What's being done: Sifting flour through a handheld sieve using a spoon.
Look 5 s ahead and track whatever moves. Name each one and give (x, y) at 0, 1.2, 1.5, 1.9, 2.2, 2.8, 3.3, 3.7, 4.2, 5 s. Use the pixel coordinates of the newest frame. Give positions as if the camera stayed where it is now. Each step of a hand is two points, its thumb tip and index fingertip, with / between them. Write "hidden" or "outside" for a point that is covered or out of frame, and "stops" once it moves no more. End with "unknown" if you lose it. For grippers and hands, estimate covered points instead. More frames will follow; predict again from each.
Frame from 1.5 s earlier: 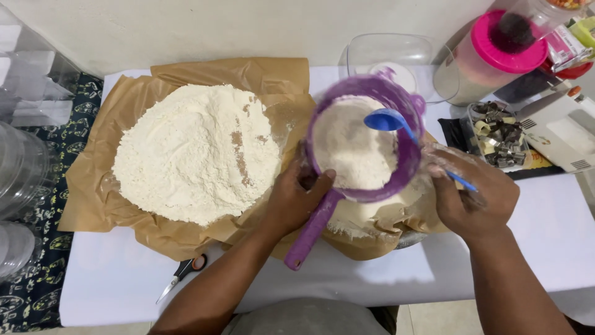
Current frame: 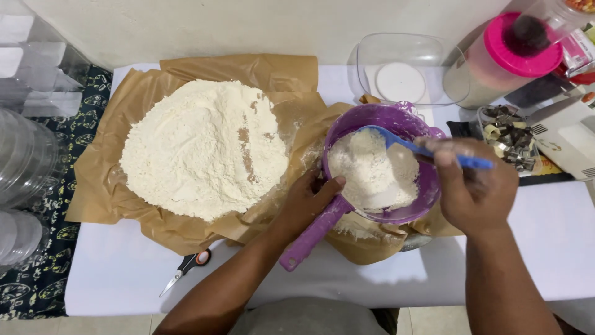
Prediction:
purple handheld sieve: (379, 167) (368, 166) (370, 168) (376, 166) (379, 166) (380, 167) (379, 168) (381, 173) (379, 178) (387, 190)
blue plastic spoon: (418, 150) (407, 171) (416, 159) (385, 194) (393, 180) (396, 189) (391, 189) (379, 176) (366, 161) (362, 153)
left hand: (342, 178)/(342, 164) (325, 179)/(332, 173) (328, 183)/(334, 170) (337, 181)/(337, 176) (342, 180)/(339, 179) (340, 182)/(340, 175) (338, 190)/(334, 166) (342, 190)/(331, 166) (347, 193)/(334, 168) (350, 196)/(351, 178)
right hand: (444, 154)/(439, 150) (428, 177)/(423, 173) (436, 166)/(429, 164) (401, 197)/(395, 197) (408, 183)/(401, 184) (411, 196)/(406, 196) (398, 186)/(400, 184) (388, 169)/(396, 169) (373, 148)/(375, 150) (365, 129)/(369, 107)

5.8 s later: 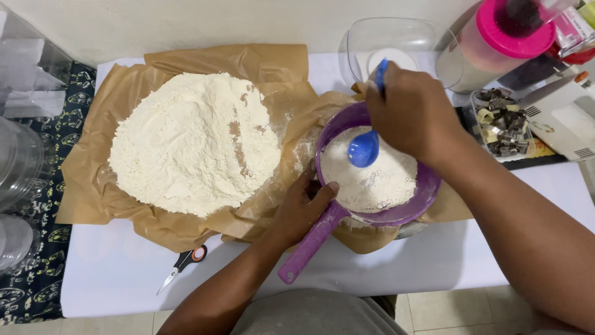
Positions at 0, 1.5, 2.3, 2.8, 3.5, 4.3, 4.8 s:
purple handheld sieve: (377, 169) (367, 159) (381, 161) (375, 160) (368, 149) (384, 160) (384, 151)
blue plastic spoon: (371, 126) (417, 130) (373, 161) (410, 125) (394, 178) (437, 121) (441, 138)
left hand: (337, 183)/(335, 168) (327, 178)/(319, 152) (342, 177)/(340, 162) (335, 172)/(338, 167) (337, 166)/(331, 158) (346, 174)/(341, 154) (341, 167)/(341, 170)
right hand: (368, 84)/(389, 96) (430, 122)/(428, 123) (389, 173)/(375, 174) (425, 148)/(410, 139) (412, 170)/(419, 201) (479, 98)/(454, 112) (464, 148)/(451, 145)

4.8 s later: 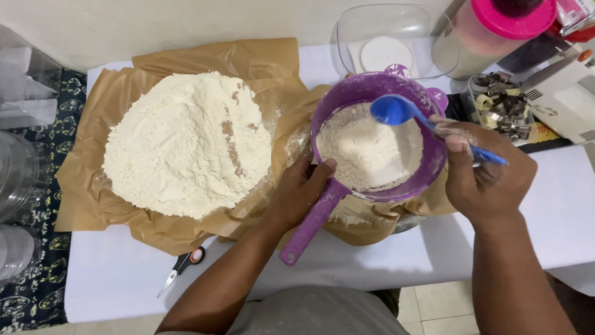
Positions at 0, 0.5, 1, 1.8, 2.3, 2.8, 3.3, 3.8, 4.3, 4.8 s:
purple handheld sieve: (376, 142) (374, 149) (369, 142) (376, 151) (371, 156) (364, 152) (362, 152) (357, 148) stops
blue plastic spoon: (431, 127) (428, 140) (389, 173) (384, 161) (396, 131) (410, 151) (426, 149) (428, 149) (396, 166) (402, 150)
left hand: (331, 161)/(333, 165) (331, 161)/(333, 163) (333, 162)/(329, 171) (332, 169)/(334, 154) (334, 174)/(324, 154) (324, 171)/(325, 159) (322, 170)/(323, 154) (315, 167)/(317, 155) (317, 166)/(320, 156) (315, 165)/(318, 162)
right hand: (455, 136)/(442, 133) (464, 136)/(444, 138) (403, 192)/(405, 188) (404, 177)/(396, 182) (407, 134)/(411, 137) (433, 149)/(424, 154) (452, 151)/(438, 155) (455, 147)/(438, 156) (422, 165)/(409, 168) (426, 144)/(415, 147)

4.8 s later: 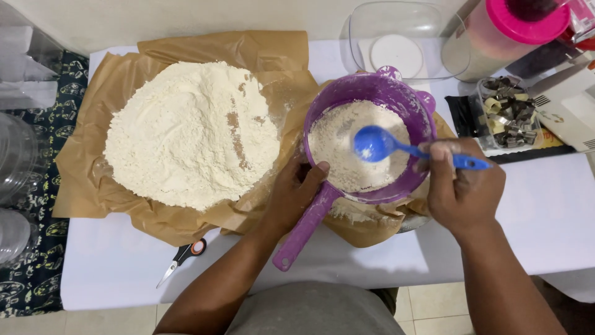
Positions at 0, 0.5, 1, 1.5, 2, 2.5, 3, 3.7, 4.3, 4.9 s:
purple handheld sieve: (367, 144) (371, 145) (372, 148) (370, 150) (368, 146) (361, 141) (362, 146) (360, 143) (381, 148) (383, 152)
blue plastic spoon: (415, 152) (415, 152) (416, 147) (399, 155) (405, 163) (424, 195) (416, 170) (410, 183) (424, 124) (382, 138)
left hand: (325, 163)/(327, 160) (331, 164)/(332, 152) (329, 167)/(331, 153) (327, 171)/(327, 153) (324, 169)/(323, 149) (316, 166)/(320, 151) (316, 168)/(322, 155) (319, 164)/(324, 162) (347, 168)/(338, 170) (342, 165)/(338, 147)
right hand: (441, 147)/(428, 149) (444, 141)/(426, 150) (436, 149)/(425, 147) (415, 168)/(412, 175) (432, 180)/(414, 183) (448, 215)/(436, 206) (441, 183)/(433, 188) (442, 189)/(435, 200) (437, 128)/(426, 122) (405, 148)/(393, 156)

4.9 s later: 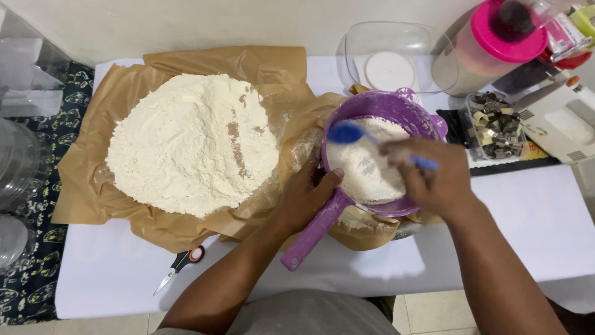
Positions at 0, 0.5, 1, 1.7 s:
purple handheld sieve: (379, 159) (383, 158) (369, 148) (379, 152)
blue plastic spoon: (377, 145) (397, 125) (403, 120) (397, 123)
left hand: (340, 170)/(336, 154) (343, 167)/(341, 163) (327, 158)/(327, 149) (336, 159)/(338, 158)
right hand: (399, 154)/(388, 163) (414, 135)/(402, 135) (424, 132)/(409, 131) (416, 143)/(403, 132)

